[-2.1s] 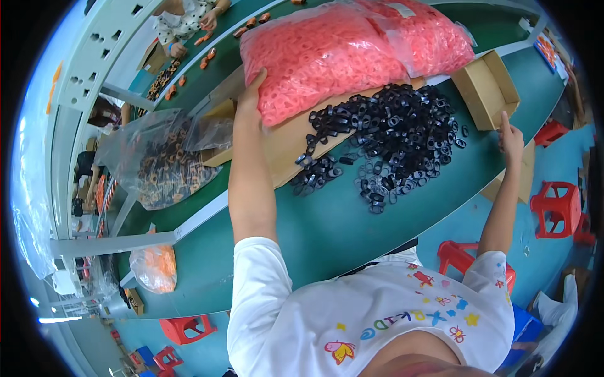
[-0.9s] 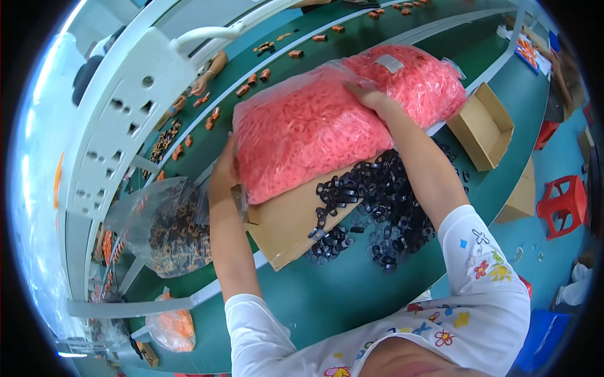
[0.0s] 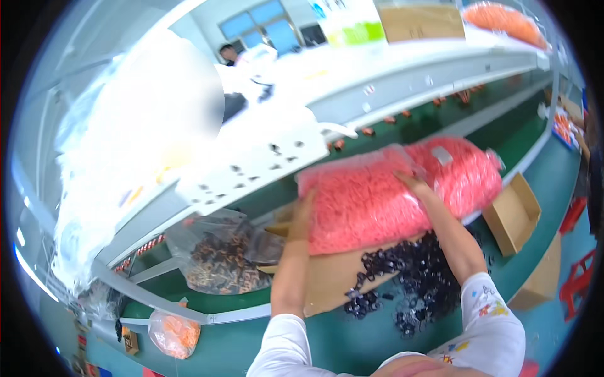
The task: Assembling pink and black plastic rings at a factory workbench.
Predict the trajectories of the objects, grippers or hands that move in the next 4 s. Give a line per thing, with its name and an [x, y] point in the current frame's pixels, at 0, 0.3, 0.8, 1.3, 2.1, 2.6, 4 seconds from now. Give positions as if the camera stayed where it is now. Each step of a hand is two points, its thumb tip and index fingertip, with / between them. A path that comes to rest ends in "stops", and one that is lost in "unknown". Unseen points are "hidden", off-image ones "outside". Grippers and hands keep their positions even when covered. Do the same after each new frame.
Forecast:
large clear bag of pink rings: [363, 200] [347, 194] [265, 344] [233, 353] [243, 344] [244, 344] [220, 351]
left hand: [311, 186]/[297, 189] [282, 182]/[277, 179] [199, 329]/[206, 321] [177, 334]/[180, 331] [187, 364]/[187, 364] [179, 362]/[181, 362] [224, 353]/[203, 346]
right hand: [387, 173]/[398, 160] [388, 154]/[391, 153] [303, 315]/[304, 303] [249, 356]/[249, 351] [282, 335]/[290, 340] [275, 350]/[282, 353] [258, 355]/[247, 353]

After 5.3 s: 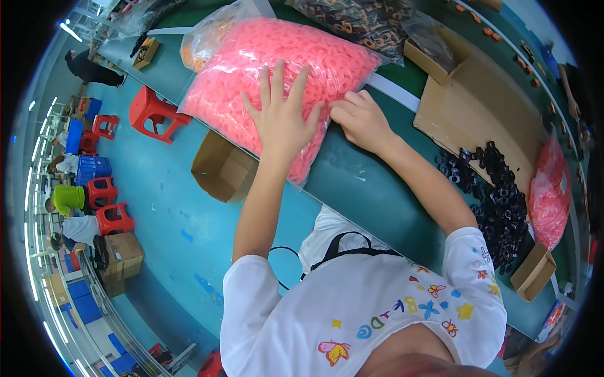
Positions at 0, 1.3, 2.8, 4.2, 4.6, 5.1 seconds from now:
left hand: [320, 104]/[307, 69] [332, 110]/[332, 64] [342, 93]/[345, 83] [350, 81]/[352, 77] [347, 64]/[346, 62] [345, 77]/[345, 67]
right hand: [339, 118]/[336, 117] [343, 112]/[351, 103] [346, 100]/[351, 99] [355, 92]/[359, 92] [362, 97]/[364, 100] [363, 95]/[367, 102]

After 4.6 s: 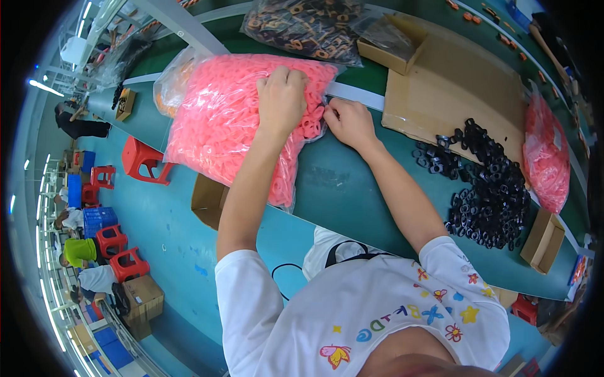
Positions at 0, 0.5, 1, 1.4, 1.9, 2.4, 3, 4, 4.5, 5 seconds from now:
left hand: [303, 83]/[302, 81] [302, 97]/[299, 87] [287, 159]/[282, 146] [296, 146]/[300, 136] [290, 151]/[290, 144] [291, 145]/[286, 142] [289, 137]/[286, 134] [278, 138]/[274, 136] [287, 169]/[288, 167] [281, 148]/[282, 149]
right hand: [327, 110]/[331, 112] [328, 108]/[334, 113] [308, 146]/[306, 135] [306, 151]/[307, 144] [301, 152]/[304, 147] [292, 158]/[299, 152] [301, 166]/[315, 164] [296, 175]/[307, 173] [292, 173]/[295, 167] [300, 186]/[302, 181]

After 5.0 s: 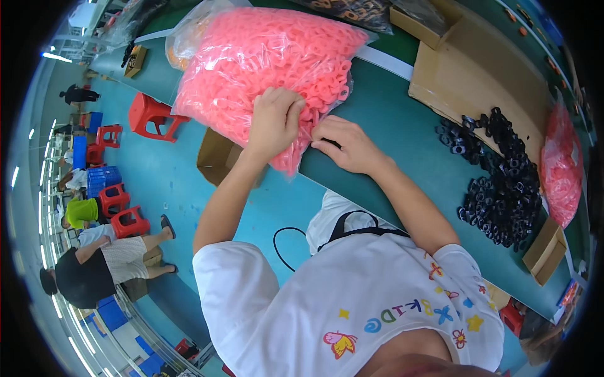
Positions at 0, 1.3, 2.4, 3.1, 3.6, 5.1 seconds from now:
left hand: [299, 103]/[300, 104] [295, 113]/[294, 113] [269, 124]/[238, 110] [272, 120]/[243, 108] [296, 145]/[267, 126] [358, 167]/[363, 150]
right hand: [315, 145]/[318, 140] [317, 159]/[320, 154] [289, 108]/[274, 81] [320, 120]/[323, 101] [270, 109]/[251, 80] [335, 116]/[323, 96]

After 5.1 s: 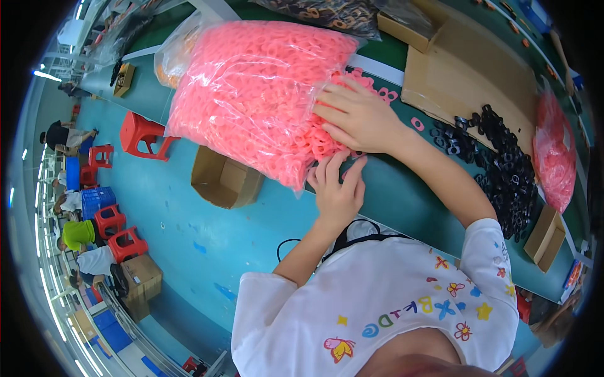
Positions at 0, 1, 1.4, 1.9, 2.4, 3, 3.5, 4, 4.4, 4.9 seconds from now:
left hand: [356, 177]/[361, 159] [358, 173]/[360, 152] [360, 173]/[362, 152] [374, 159]/[366, 128] [370, 193]/[374, 172] [373, 188]/[373, 162] [373, 188]/[373, 164] [373, 197]/[373, 175] [378, 191]/[382, 178] [375, 197]/[379, 184]
right hand: [331, 128]/[318, 109] [333, 124]/[328, 110] [367, 104]/[360, 85] [373, 129]/[360, 106] [330, 119]/[313, 105] [269, 115]/[254, 95] [345, 119]/[335, 103] [394, 121]/[387, 79] [425, 169]/[424, 146] [420, 161]/[417, 148]

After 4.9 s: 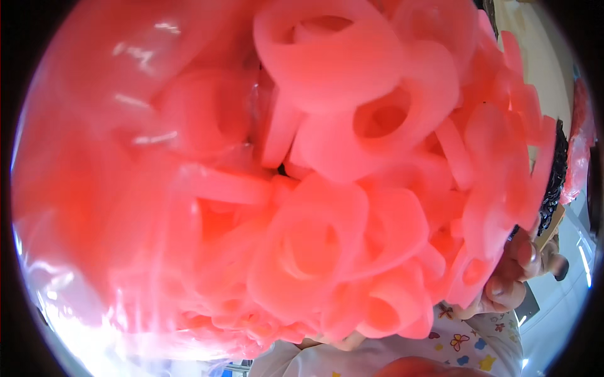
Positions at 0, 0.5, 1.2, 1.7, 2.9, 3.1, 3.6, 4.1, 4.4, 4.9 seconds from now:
left hand: [375, 285]/[381, 268] [382, 286]/[389, 271] [368, 271]/[373, 261] [373, 268]/[380, 256] [370, 267]/[376, 261] [369, 270]/[376, 264] [372, 269]/[377, 264] [371, 269]/[376, 264] [373, 271]/[378, 265] [368, 270]/[376, 266]
right hand: [465, 280]/[471, 301] [458, 244]/[495, 213] [426, 219]/[488, 179] unknown

